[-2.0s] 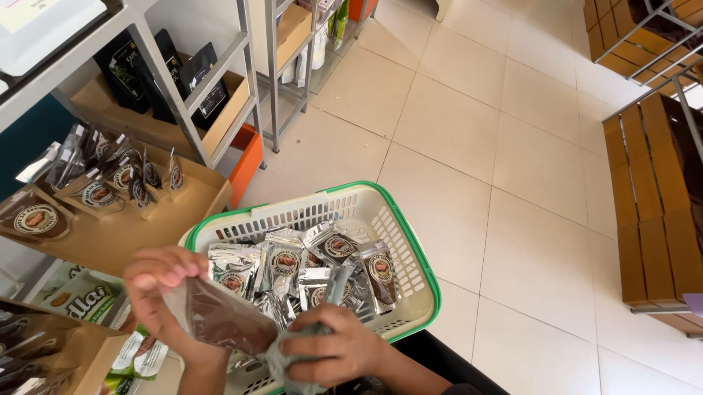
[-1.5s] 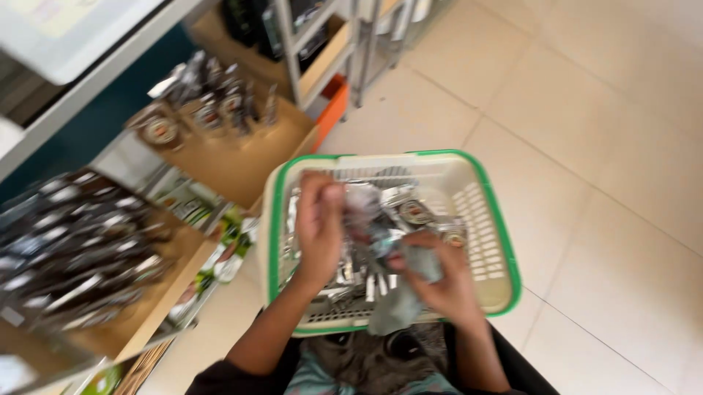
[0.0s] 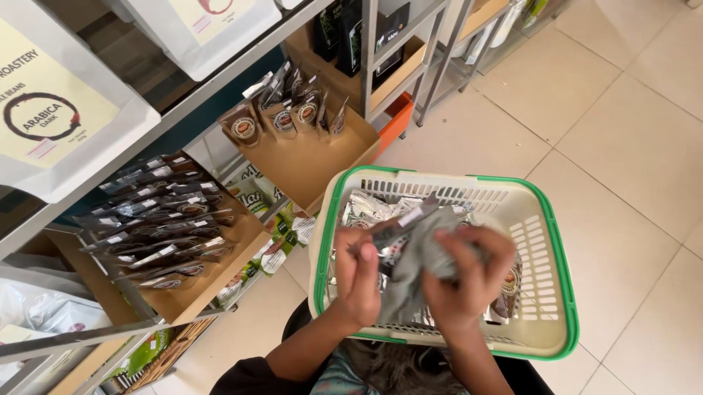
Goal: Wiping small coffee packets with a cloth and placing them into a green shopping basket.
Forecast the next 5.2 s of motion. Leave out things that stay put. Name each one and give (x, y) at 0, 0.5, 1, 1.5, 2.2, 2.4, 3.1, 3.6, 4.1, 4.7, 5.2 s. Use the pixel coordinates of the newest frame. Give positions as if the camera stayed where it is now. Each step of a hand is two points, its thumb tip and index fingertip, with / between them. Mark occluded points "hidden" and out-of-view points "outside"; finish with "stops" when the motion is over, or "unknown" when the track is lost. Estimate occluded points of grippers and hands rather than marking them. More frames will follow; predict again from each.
grey-green cloth: (423, 263) (488, 264) (440, 263) (432, 290) (406, 299) (422, 312) (575, 315) (589, 324) (463, 269) (481, 285) (441, 321)
small foil coffee packet: (401, 227) (423, 248) (417, 249) (386, 313) (365, 250) (374, 229) (443, 231) stops
small foil coffee packet: (322, 115) (322, 115) (322, 115) (322, 115) (322, 115) (322, 115) (322, 115) (321, 107) (481, 217) (465, 255) (409, 308)
left hand: (370, 249)/(378, 237) (388, 238)/(393, 241) (403, 258)/(414, 247) (422, 231)/(429, 244) (357, 190)/(363, 194) (351, 192)/(354, 191) (356, 138)/(355, 138) (333, 132)/(334, 118) (454, 232)/(452, 185) (442, 243)/(468, 225) (429, 248)/(440, 242)
right hand: (429, 256)/(437, 237) (495, 253)/(517, 240) (450, 258)/(464, 250) (410, 283)/(427, 276) (415, 279)/(415, 244) (437, 277)/(434, 242) (619, 282)/(591, 261) (650, 293)/(614, 266) (458, 254)/(486, 236) (488, 250)/(520, 239) (427, 276)/(466, 264)

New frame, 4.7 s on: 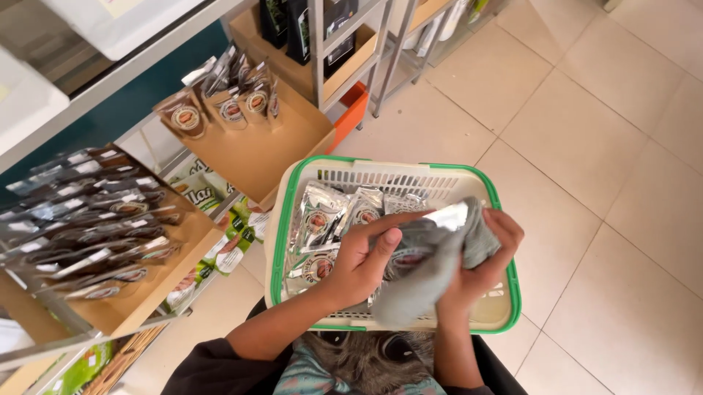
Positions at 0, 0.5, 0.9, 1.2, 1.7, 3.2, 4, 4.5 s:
grey-green cloth: (442, 269) (404, 309) (352, 338) (344, 322) (343, 323) (428, 267) (395, 240) (373, 281)
small foil coffee packet: (423, 241) (337, 321) (213, 323) (275, 272) (295, 260) (358, 234) stops
small foil coffee packet: (183, 115) (183, 115) (183, 115) (183, 115) (183, 115) (175, 117) (371, 243) (365, 229)
left hand: (401, 231)/(426, 210) (388, 237)/(399, 230) (274, 197)/(287, 197) (299, 197)/(298, 191) (311, 205)/(310, 200) (159, 114)/(156, 116) (353, 228)/(354, 238) (355, 217)/(364, 220)
right hand: (447, 234)/(477, 220) (389, 265)/(426, 250) (356, 308)/(378, 285) (345, 285)/(367, 316) (340, 301)/(379, 301) (435, 253)/(439, 228) (399, 248)/(402, 227) (374, 271)/(376, 243)

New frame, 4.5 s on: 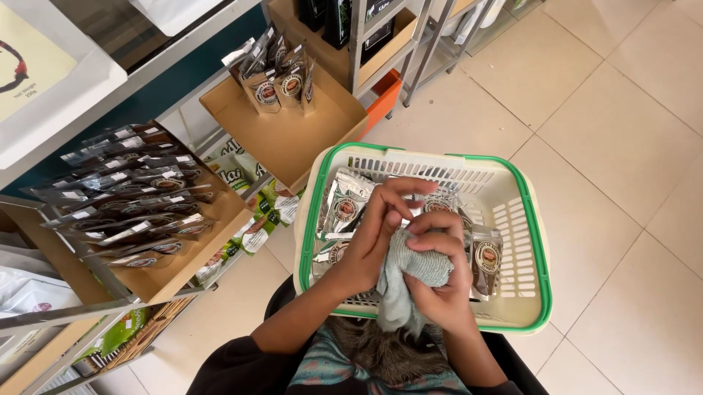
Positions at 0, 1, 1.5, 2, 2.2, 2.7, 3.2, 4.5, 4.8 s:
grey-green cloth: (409, 276) (542, 280) (528, 281) (525, 278) (510, 251) (495, 249) (478, 276) (527, 259) (516, 274)
small foil coffee packet: (404, 225) (397, 253) (404, 263) stops
small foil coffee packet: (290, 86) (290, 86) (290, 86) (303, 93) (324, 97) (486, 221) (451, 236) (422, 201) (439, 206)
left hand: (399, 212)/(406, 216) (409, 206)/(405, 191) (304, 106)/(288, 96) (297, 91)/(293, 95) (301, 97)/(300, 93) (461, 228)/(465, 226) (410, 199)/(416, 206) (403, 156)/(403, 161) (335, 110)/(325, 94)
right hand: (409, 267)/(416, 239) (580, 251)/(596, 242) (559, 247)/(574, 235) (549, 243)/(568, 227) (530, 232)/(565, 222) (474, 227)/(507, 239) (478, 264)/(498, 278) (551, 227)/(559, 207) (537, 240)/(541, 224)

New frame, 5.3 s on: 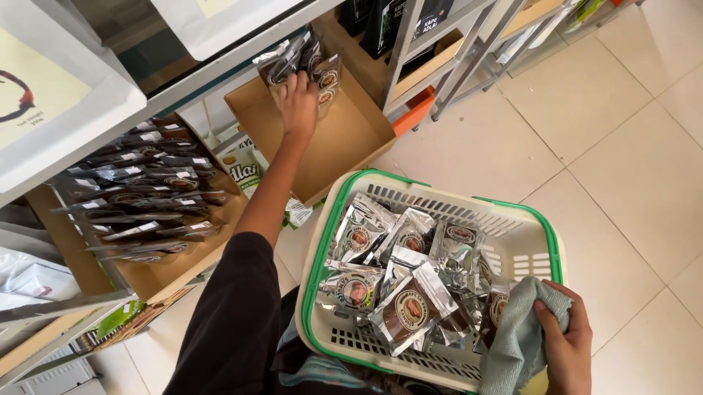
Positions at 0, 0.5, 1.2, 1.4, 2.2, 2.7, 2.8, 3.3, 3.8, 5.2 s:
grey-green cloth: (521, 331) (497, 273) outside (461, 393) (510, 348) (513, 353) (513, 350) (505, 343) (519, 296) (417, 376)
small foil coffee packet: (308, 86) (556, 262) outside outside (453, 242) (425, 252) stops
small foil coffee packet: (302, 109) (302, 109) (302, 109) (302, 109) (302, 109) (302, 109) (309, 106) (327, 111) (525, 331) (392, 336)
left hand: (311, 93)/(311, 87) (466, 229)/(459, 228) (484, 301)/(484, 301) (481, 319)/(486, 321) (416, 173)/(417, 179) (321, 118)/(321, 102) (304, 109)/(302, 88) (318, 101)/(316, 106) (462, 276)/(452, 283) (324, 238)/(336, 236)
right hand: (537, 304)/(547, 285) (507, 281)/(536, 273) (518, 356)/(560, 338) (465, 350)/(502, 342) (537, 324)/(551, 301) (543, 312)/(554, 294) (541, 311)/(551, 293) (523, 305)/(542, 283) (503, 292)/(530, 281) (411, 357)/(451, 392)

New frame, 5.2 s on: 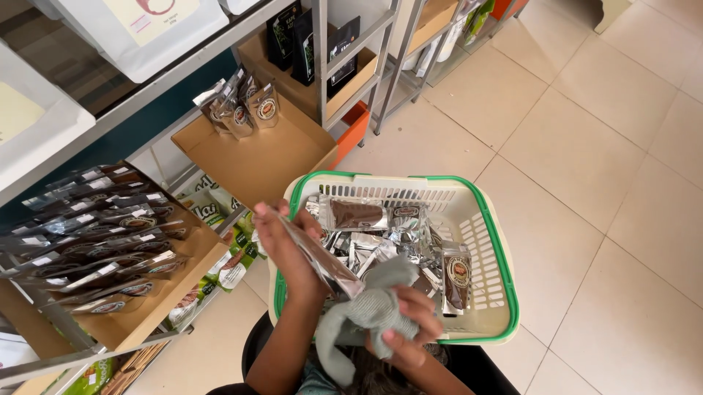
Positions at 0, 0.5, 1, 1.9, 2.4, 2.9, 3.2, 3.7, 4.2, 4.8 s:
grey-green cloth: (368, 316) (351, 304) (442, 284) (427, 268) (405, 235) (366, 279) (381, 274) (382, 265) (361, 272) (367, 294)
small foil coffee packet: (319, 259) (315, 240) (367, 230) (353, 213) stops
small foil coffee packet: (238, 117) (238, 117) (238, 117) (248, 105) (312, 174) (393, 214) (418, 219) (336, 241) (350, 270) (368, 265)
left hand: (262, 212)/(275, 214) (255, 203)/(278, 207) (359, 200)/(347, 193) (265, 115)/(265, 107) (305, 153)/(298, 139) (363, 226)/(389, 189) (382, 250)/(412, 208) (286, 216)/(309, 224) (324, 216)/(372, 202) (323, 215)/(347, 170)
right hand: (364, 306)/(394, 316) (358, 292)/(355, 286) (463, 262)/(450, 236) (440, 270)/(431, 241) (418, 254)/(421, 217) (362, 276)/(372, 249) (384, 267)/(400, 249) (388, 262)/(398, 235) (361, 279)/(367, 252) (348, 282)/(361, 267)

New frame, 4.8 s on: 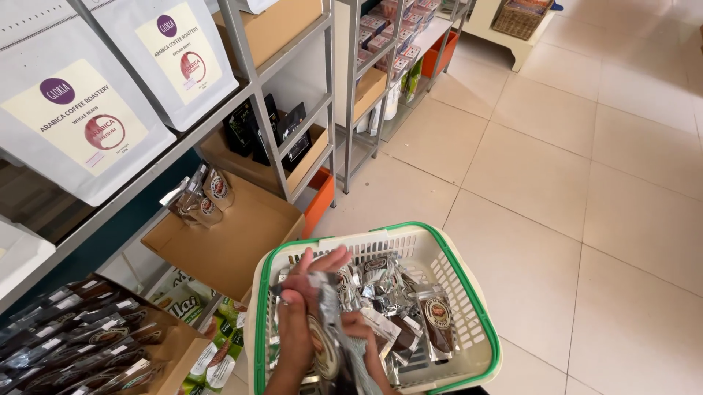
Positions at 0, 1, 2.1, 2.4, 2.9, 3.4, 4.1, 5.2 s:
grey-green cloth: (354, 357) (337, 375) (436, 312) (434, 313) (430, 323) (406, 346) (325, 357) (320, 379)
small foil coffee packet: (326, 335) (297, 304) (360, 307) (360, 307) (360, 307) hidden hidden hidden
small foil coffee packet: (202, 207) (202, 207) (201, 208) (198, 209) (269, 336) (336, 356) (287, 292) (258, 308)
left hand: (283, 293)/(302, 244) (248, 280)/(271, 274) (208, 216)/(203, 209) (208, 218)/(194, 210) outside/(316, 392) (374, 394)/(357, 354) (290, 326)/(338, 272) (239, 296)/(279, 242)
right hand: (334, 349)/(343, 330) (350, 348)/(350, 323) (440, 304)/(442, 287) (433, 306)/(434, 287) (423, 330)/(423, 301) (383, 380)/(408, 357) (343, 342)/(312, 325) (314, 371)/outside

